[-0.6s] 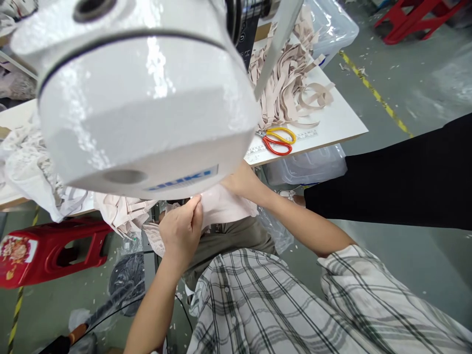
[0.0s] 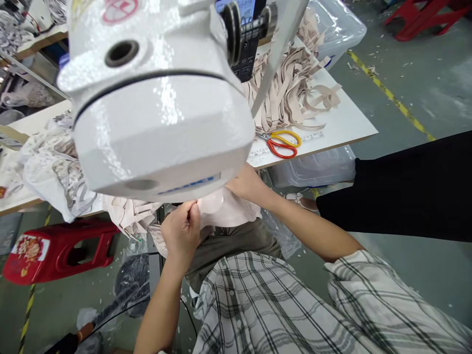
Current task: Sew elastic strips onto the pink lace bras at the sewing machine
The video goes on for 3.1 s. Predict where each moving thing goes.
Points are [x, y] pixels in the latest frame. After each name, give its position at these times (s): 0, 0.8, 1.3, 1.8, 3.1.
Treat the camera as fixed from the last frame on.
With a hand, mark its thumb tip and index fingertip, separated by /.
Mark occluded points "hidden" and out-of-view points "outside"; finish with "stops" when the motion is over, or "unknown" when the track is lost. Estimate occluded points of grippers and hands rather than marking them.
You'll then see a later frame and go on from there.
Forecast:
pink lace bra: [218, 210] [220, 224] [218, 230] [231, 237] [223, 234]
left hand: [193, 206]/[197, 201] [208, 219]/[203, 218] [206, 227]/[207, 234] [222, 277]/[207, 291] [227, 223]/[226, 232]
right hand: [213, 173]/[209, 171] [228, 203]/[228, 200] [231, 258]/[234, 266] [262, 212]/[246, 208] unknown

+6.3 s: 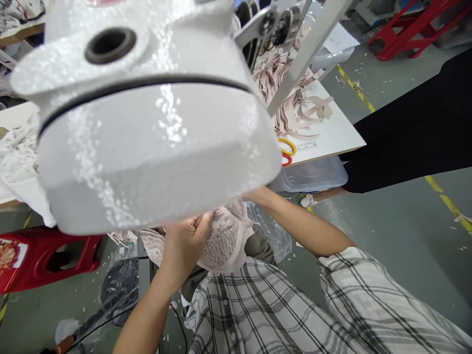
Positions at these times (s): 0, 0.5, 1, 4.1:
pink lace bra: [218, 239] [220, 236] [220, 233] [231, 221]
left hand: [211, 213]/[216, 208] [210, 213]/[214, 209] [205, 216]/[210, 209] [222, 219]/[219, 199]

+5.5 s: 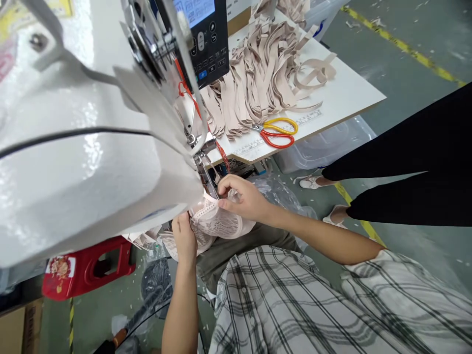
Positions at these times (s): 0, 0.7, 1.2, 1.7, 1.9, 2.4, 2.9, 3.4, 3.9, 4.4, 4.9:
pink lace bra: [212, 218] [209, 218] [245, 232] [235, 232] [231, 236] [214, 248] [203, 238] [229, 229] [215, 231] [208, 237] [201, 236]
pink elastic strip: [210, 197] [211, 181] [224, 203] [213, 241] [208, 251] [130, 250] [148, 231] [221, 231] [223, 217] [225, 234] [224, 231]
left hand: [185, 208]/[191, 212] [174, 210]/[185, 210] [219, 225]/[230, 225] [201, 257]/[207, 277] [204, 268]/[210, 286] [66, 251]/[66, 260] [118, 237]/[130, 243] [222, 234]/[222, 243] [218, 229]/[230, 221] [229, 238]/[229, 253] [215, 229]/[217, 233]
right hand: [216, 204]/[222, 196] [214, 212]/[220, 196] [240, 223]/[230, 218] [253, 233]/[254, 236] [252, 240]/[251, 241] [254, 238]/[256, 241] [253, 211]/[261, 205] [224, 232]/[225, 235] [223, 220]/[225, 219] [229, 244]/[223, 230] [231, 230]/[229, 230]

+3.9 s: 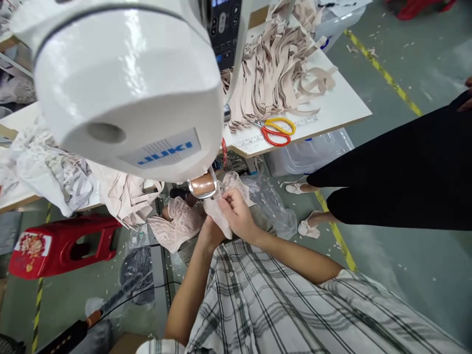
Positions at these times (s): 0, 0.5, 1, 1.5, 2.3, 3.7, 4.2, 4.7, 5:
pink lace bra: [210, 211] [204, 215] [196, 213] [200, 213] [201, 210] [200, 207] [193, 202] [185, 196] [189, 192]
pink elastic strip: [219, 199] [219, 213] [219, 210] [220, 207] [221, 203] [231, 202] [217, 194] [202, 185] [206, 182]
left hand: [213, 208]/[225, 205] [224, 216]/[222, 231] [211, 207]/[212, 212] [217, 209]/[217, 204] [219, 206]/[221, 203] [222, 204]/[219, 208] unknown
right hand: [219, 201]/[220, 201] [222, 222]/[217, 211] [226, 209]/[224, 211] [220, 208]/[221, 209] [226, 207]/[223, 208] [228, 205]/[226, 208] unknown

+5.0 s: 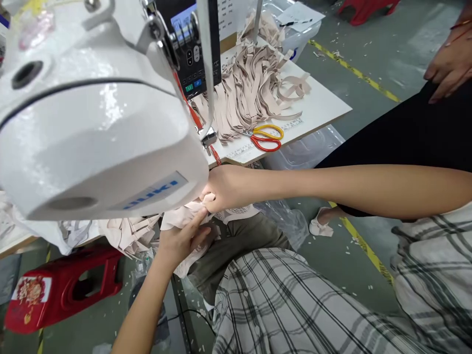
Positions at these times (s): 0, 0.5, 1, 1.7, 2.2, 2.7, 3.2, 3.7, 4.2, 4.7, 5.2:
pink lace bra: [188, 214] [187, 216] [185, 217] [180, 224] [204, 216] [205, 213] [187, 219] [196, 214] [217, 228] [181, 238] [184, 238]
pink elastic strip: [204, 202] [204, 200] [203, 203] hidden hidden hidden hidden hidden [244, 179] [208, 244] [210, 225]
left hand: [203, 228]/[205, 210] [208, 226]/[205, 202] [208, 227]/[204, 206] [211, 223]/[199, 201] [211, 217]/[197, 199] [212, 217]/[196, 198] [215, 217]/[199, 196] [213, 222]/[182, 203] [265, 267]/[250, 236] [208, 226]/[216, 237] [211, 224]/[217, 232]
right hand: [210, 203]/[221, 205] [207, 196]/[205, 200] [217, 203]/[207, 207] [193, 178]/[187, 165] unknown

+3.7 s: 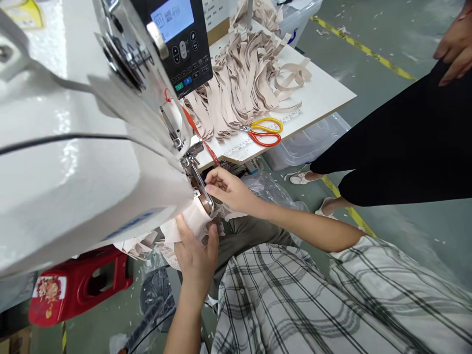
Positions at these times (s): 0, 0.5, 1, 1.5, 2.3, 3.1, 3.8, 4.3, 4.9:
pink lace bra: [192, 220] [213, 234] [180, 242] [183, 242] [203, 234] [194, 241] [177, 251] stops
red and yellow scissors: [262, 131] [262, 131] [262, 131] [262, 131] [269, 151] [241, 240] [223, 252] [231, 243] [225, 172]
pink elastic strip: hidden [239, 183] [206, 247] [208, 229] [200, 235] [204, 235] [194, 237] stops
left hand: [210, 226]/[177, 211] [262, 271]/[245, 243] [206, 230]/[214, 240] [208, 228]/[215, 235] [200, 231]/[207, 228] [204, 237]/[209, 239] [196, 236]/[202, 244] [192, 237]/[199, 244] [197, 235]/[204, 243]
right hand: [206, 188]/[207, 184] [236, 211]/[232, 210] [212, 229]/[207, 228] [212, 230]/[211, 226] [268, 160]/[266, 146] [250, 240]/[238, 231] [238, 250]/[225, 235] [249, 236]/[237, 227] [223, 202]/[220, 186]

